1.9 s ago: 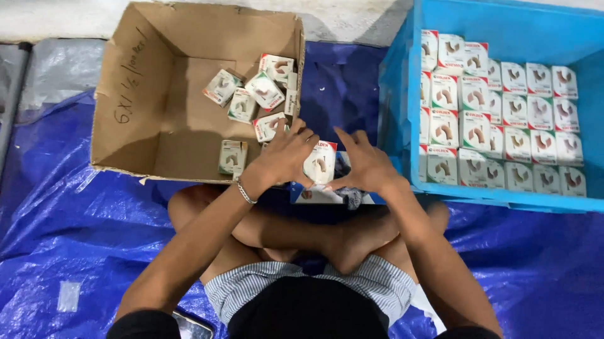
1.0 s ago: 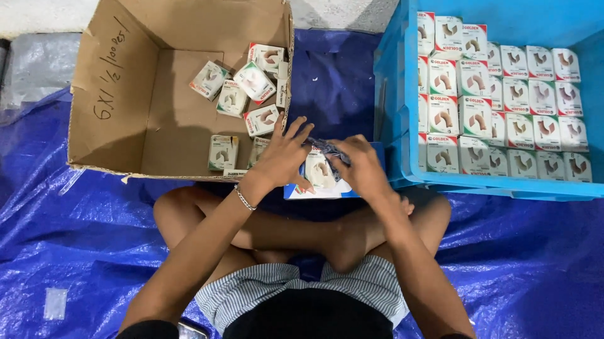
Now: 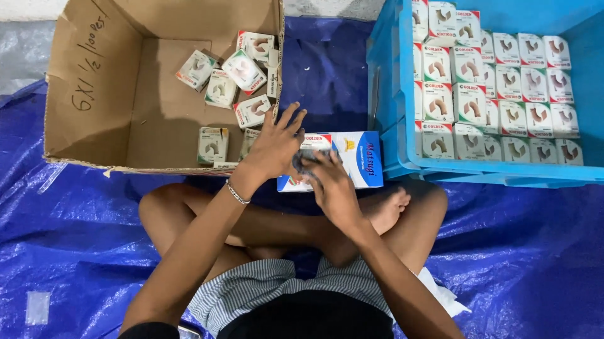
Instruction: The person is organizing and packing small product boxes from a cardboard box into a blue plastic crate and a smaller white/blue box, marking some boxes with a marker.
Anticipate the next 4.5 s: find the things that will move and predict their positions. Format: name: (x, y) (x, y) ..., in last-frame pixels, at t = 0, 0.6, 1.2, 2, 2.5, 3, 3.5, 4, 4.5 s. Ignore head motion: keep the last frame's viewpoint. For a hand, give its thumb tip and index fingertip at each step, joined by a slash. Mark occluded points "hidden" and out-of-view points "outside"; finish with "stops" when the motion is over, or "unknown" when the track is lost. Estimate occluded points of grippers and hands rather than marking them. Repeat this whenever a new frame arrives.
blue-grey patterned cloth: (306, 161) (317, 147) (319, 139) (321, 143) (326, 146) (329, 167) (316, 156) (325, 153) (321, 164)
right hand: (303, 176)/(302, 167) (304, 160)/(303, 154) (312, 146)/(312, 140) (307, 154)/(306, 145) (326, 149)/(327, 140) (315, 181)/(317, 174) (307, 162)/(308, 151) (327, 158)/(328, 150) (311, 178)/(311, 167)

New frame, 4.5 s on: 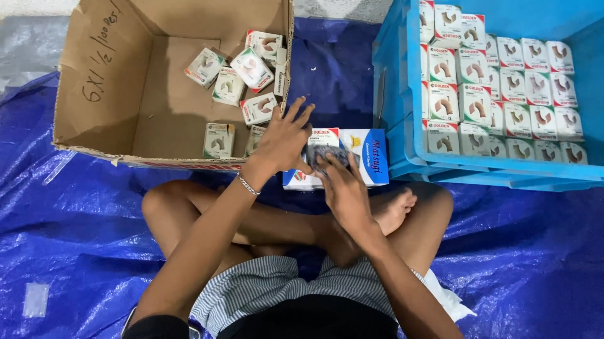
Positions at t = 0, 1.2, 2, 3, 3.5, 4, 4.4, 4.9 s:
blue-grey patterned cloth: (327, 158) (328, 132) (327, 136) (348, 156) (348, 132) (351, 172) (347, 132) (352, 174)
right hand: (317, 173)/(317, 162) (317, 142)/(318, 132) (317, 145)/(318, 133) (344, 154)/(348, 157) (345, 128)/(347, 136) (344, 164)/(352, 170) (343, 124)/(345, 132) (346, 158)/(357, 164)

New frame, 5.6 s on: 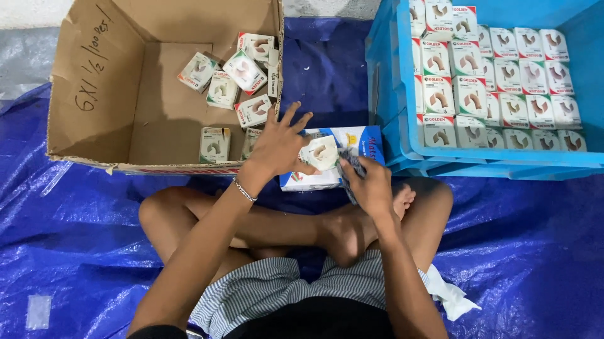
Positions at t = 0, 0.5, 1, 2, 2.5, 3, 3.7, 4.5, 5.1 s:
blue-grey patterned cloth: (351, 169) (342, 137) (349, 171) (347, 178) (338, 141) (347, 190) (347, 156) (347, 162) (350, 151)
left hand: (315, 173)/(308, 143) (314, 172)/(308, 143) (316, 171)/(306, 141) (318, 175)/(307, 146) (314, 170)/(307, 145) (316, 170)/(302, 141) (318, 176)/(308, 145) (316, 174)/(309, 145) (324, 173)/(300, 154)
right hand: (343, 162)/(352, 172) (335, 127)/(347, 148) (341, 163)/(355, 182) (337, 167)/(356, 189) (327, 134)/(339, 154) (340, 171)/(347, 174) (340, 144)/(348, 162) (335, 150)/(349, 167) (342, 139)/(363, 136)

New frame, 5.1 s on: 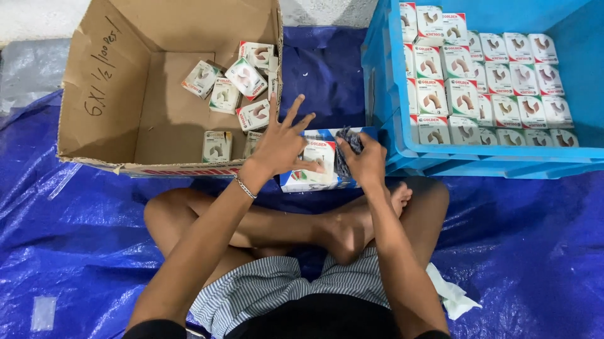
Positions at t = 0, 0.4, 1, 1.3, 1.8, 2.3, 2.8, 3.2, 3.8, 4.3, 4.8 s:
small white Golden product box: (318, 157) (318, 160) (317, 157) (313, 152) (313, 157) (316, 152) (317, 150) (315, 156) (319, 149) (328, 149) (323, 155)
blue-grey patterned cloth: (347, 149) (342, 155) (334, 135) (314, 154) (317, 135) (326, 157) (318, 160) (322, 139) (326, 163) (352, 157) (358, 136)
left hand: (322, 170)/(298, 152) (317, 183)/(305, 142) (315, 179)/(305, 138) (312, 176)/(299, 143) (313, 175)/(298, 146) (312, 176)/(303, 140) (312, 175)/(302, 139) (314, 175)/(303, 138) (314, 172)/(308, 132) (332, 156)/(307, 147) (328, 169)/(311, 133)
right hand: (339, 137)/(360, 134) (330, 150)/(344, 164) (325, 133)/(333, 127) (313, 163)/(310, 148) (315, 149)/(312, 136) (325, 167)/(325, 159) (313, 172)/(313, 165) (322, 146)/(321, 138) (319, 188)/(321, 162) (337, 154)/(347, 138) (358, 127)/(361, 120)

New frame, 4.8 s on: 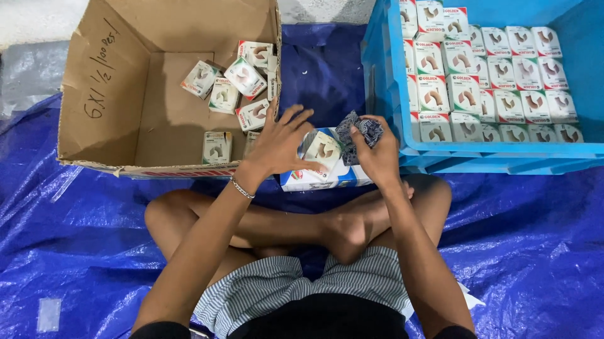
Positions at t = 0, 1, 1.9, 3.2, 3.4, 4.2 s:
blue-grey patterned cloth: (358, 135) (337, 145) (325, 175) (328, 151) (329, 143) (317, 153)
left hand: (327, 168)/(311, 132) (314, 177)/(318, 142) stops
right hand: (357, 126)/(360, 118) (336, 151)/(335, 143) (319, 181)/(326, 179) (330, 167)/(321, 155) (326, 154)/(320, 142) (313, 167)/(310, 150)

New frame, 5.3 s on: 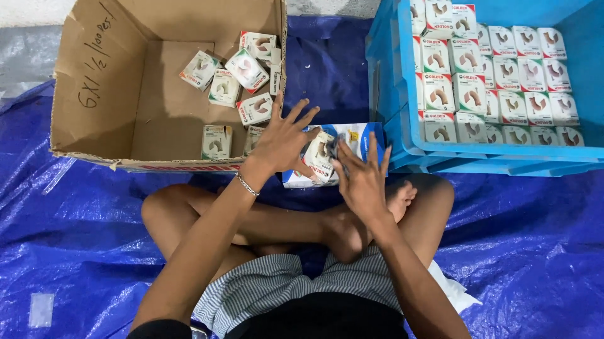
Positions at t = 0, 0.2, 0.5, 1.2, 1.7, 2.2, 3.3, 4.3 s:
blue-grey patterned cloth: (340, 149) (324, 145) (322, 168) (331, 161) (314, 162) (319, 146) (336, 151) (314, 155)
right hand: (331, 162)/(337, 147) (316, 160)/(319, 146) (322, 182)/(324, 168) (330, 176)/(332, 164) (312, 178)/(313, 165) (314, 160)/(316, 149) (334, 161)/(336, 150) (315, 167)/(317, 153)

